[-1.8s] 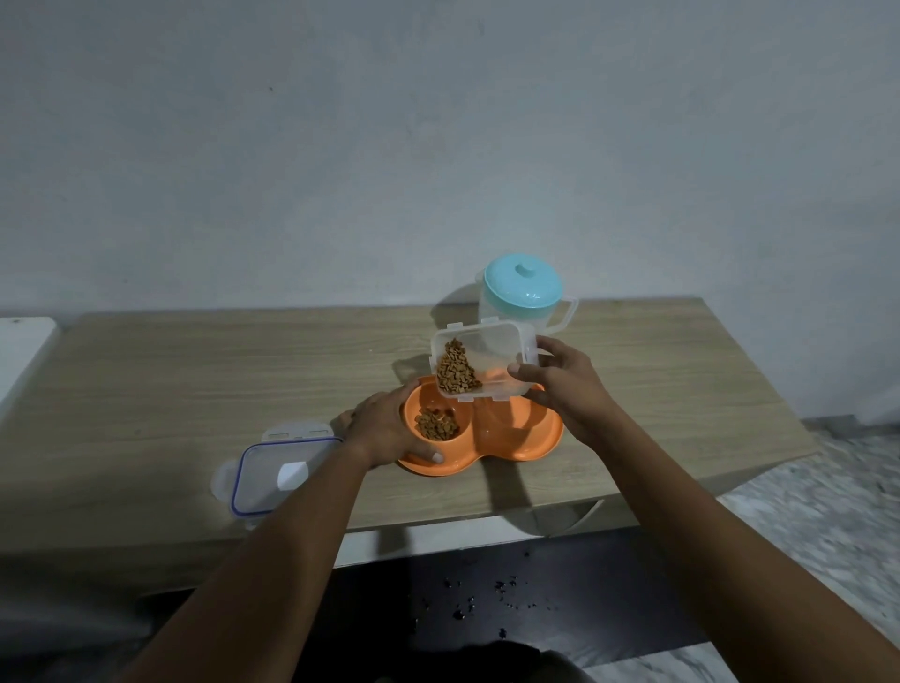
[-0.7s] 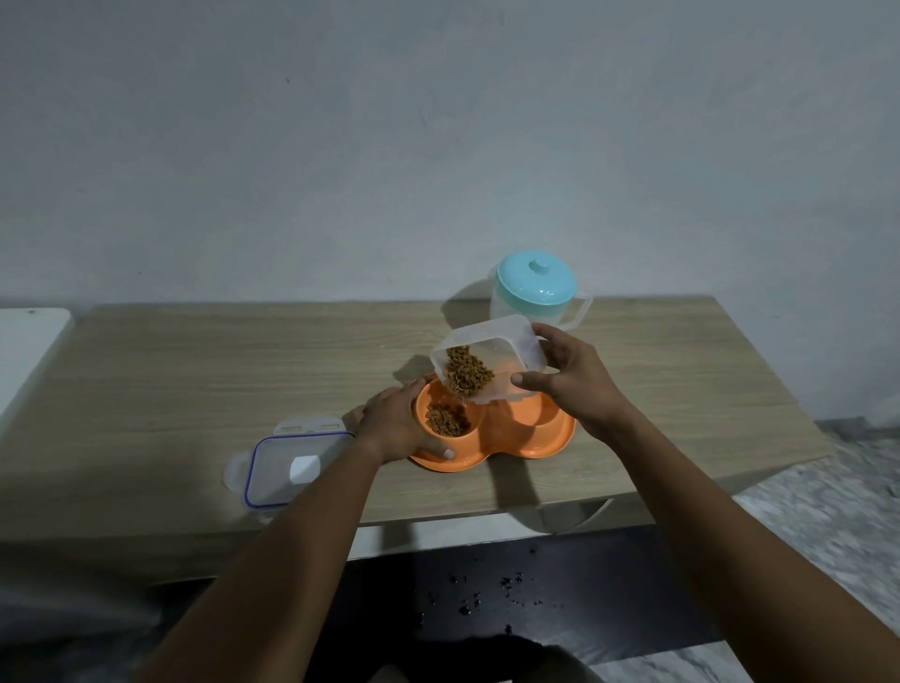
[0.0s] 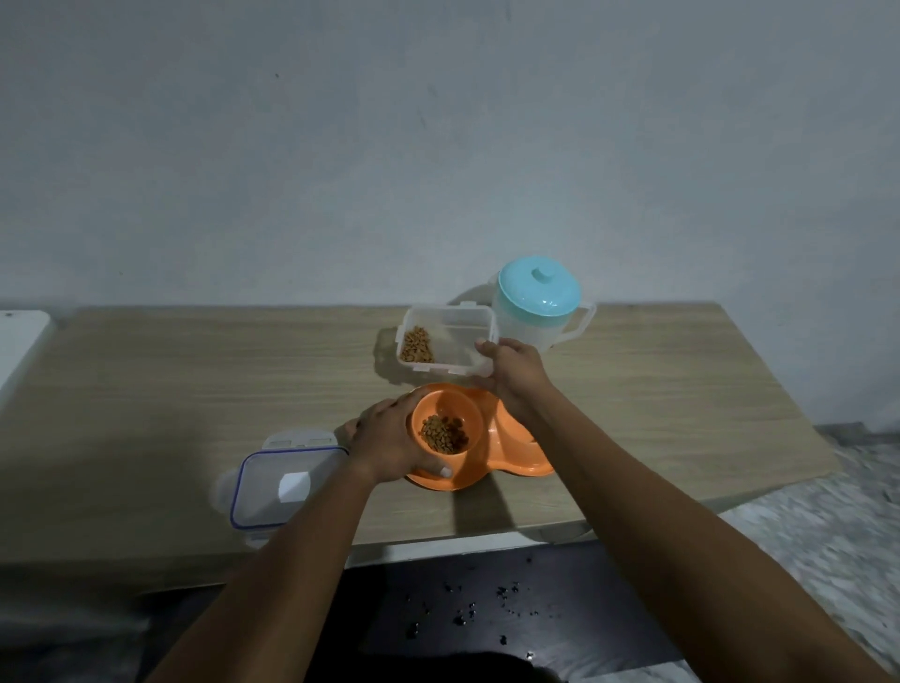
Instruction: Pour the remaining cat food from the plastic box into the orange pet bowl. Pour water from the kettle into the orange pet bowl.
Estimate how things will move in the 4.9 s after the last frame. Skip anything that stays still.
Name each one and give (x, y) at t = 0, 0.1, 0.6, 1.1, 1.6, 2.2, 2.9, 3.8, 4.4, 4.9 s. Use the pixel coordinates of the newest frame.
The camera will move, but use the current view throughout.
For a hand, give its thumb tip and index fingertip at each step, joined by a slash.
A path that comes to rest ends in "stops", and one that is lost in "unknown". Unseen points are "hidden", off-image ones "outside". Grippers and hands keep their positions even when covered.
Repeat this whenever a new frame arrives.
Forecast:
clear plastic food box: (447, 339) (432, 340) (424, 343) stops
water pitcher with blue lid: (537, 303) (537, 303) (537, 303) (537, 303) (546, 306) (616, 353) (611, 372) (603, 363) (610, 366) (612, 373)
left hand: (457, 473)/(434, 388) (456, 472)/(432, 384) (455, 474)/(432, 387) (489, 463)/(449, 386) stops
right hand: (476, 346)/(478, 346) (462, 343)/(464, 344) (459, 343)/(458, 349) (581, 284)/(589, 289) (573, 277)/(571, 301) (605, 317)/(667, 333) (579, 353)/(639, 353) (570, 349)/(608, 322) (571, 352)/(632, 337) (585, 357)/(646, 352)

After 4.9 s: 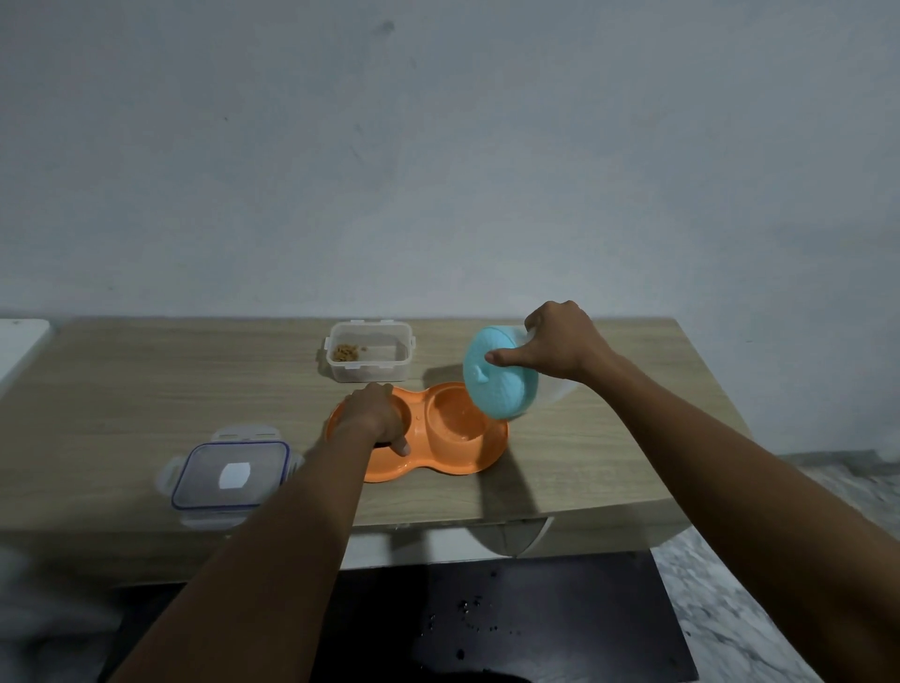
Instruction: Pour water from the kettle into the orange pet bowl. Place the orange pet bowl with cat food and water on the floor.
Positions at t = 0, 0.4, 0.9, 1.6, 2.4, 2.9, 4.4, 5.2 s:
orange double pet bowl: (419, 431) (419, 431) (419, 431) (420, 430) (561, 423) outside (804, 486) (725, 509)
water pitcher with blue lid: (513, 372) (523, 365) (471, 322) stops
left hand: (407, 453)/(383, 387) (410, 454)/(382, 386) (407, 450)/(383, 384) (358, 430)/(356, 436) (508, 417)/(484, 389) outside/(854, 422) (788, 488)/(767, 477) (709, 512)/(696, 502)
right hand: (487, 356)/(542, 352) (528, 331)/(564, 357) (495, 296)/(507, 325) (495, 415)/(489, 432) (648, 420)/(644, 426) outside (846, 486)/(840, 486) (755, 507)/(755, 507)

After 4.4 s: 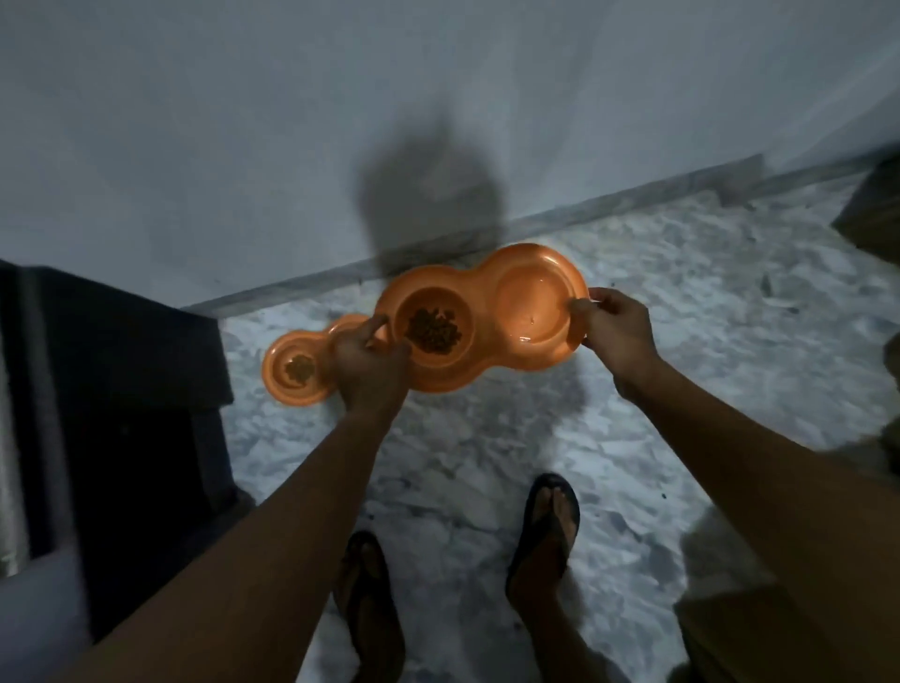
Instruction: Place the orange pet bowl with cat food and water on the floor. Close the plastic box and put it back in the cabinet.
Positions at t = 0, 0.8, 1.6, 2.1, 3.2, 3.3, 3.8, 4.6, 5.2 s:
orange double pet bowl: (482, 318) (465, 325) (463, 323) (468, 339) stops
left hand: (412, 345)/(392, 318) (425, 342)/(413, 328) (427, 342)/(409, 325) (429, 323)/(403, 289) unknown
right hand: (565, 303)/(565, 299) (514, 312)/(514, 312) (511, 312)/(513, 316) (522, 297)/(541, 286) unknown

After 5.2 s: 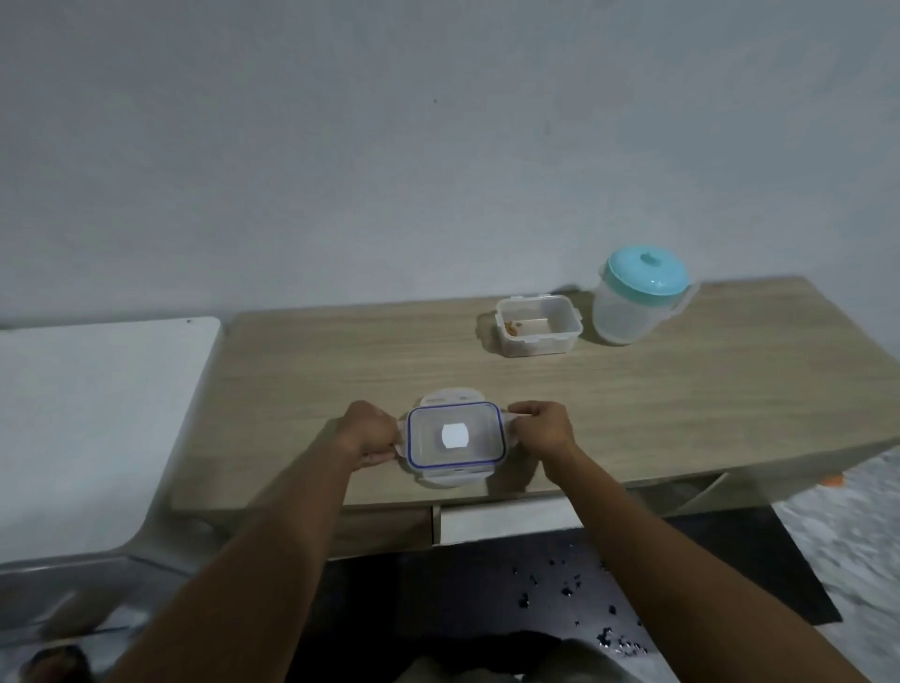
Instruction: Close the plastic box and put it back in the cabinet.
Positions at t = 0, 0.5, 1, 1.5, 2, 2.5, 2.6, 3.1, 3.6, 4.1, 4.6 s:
clear plastic food box: (537, 325) (537, 325) (537, 325) (536, 328) (526, 360) (519, 367) stops
clear box lid with blue seal: (454, 435) (506, 341) (541, 328) (538, 318) (528, 351) (520, 358) stops
left hand: (398, 444)/(403, 437) (449, 350)/(452, 341) (502, 339)/(493, 328) (502, 326)/(493, 313) (503, 366)/(477, 351) (493, 374)/(471, 371) (494, 374)/(472, 373) (497, 366)/(478, 361) (513, 400)/(493, 336) (514, 398)/(484, 336) (519, 396)/(492, 370)
right hand: (508, 427)/(507, 415) (564, 339)/(558, 333) (589, 341)/(586, 320) (577, 324)/(575, 307) (567, 362)/(575, 336) (555, 373)/(555, 358) (556, 375)/(553, 360) (551, 369)/(556, 353) (549, 402)/(526, 332) (532, 399)/(543, 331) (539, 391)/(553, 360)

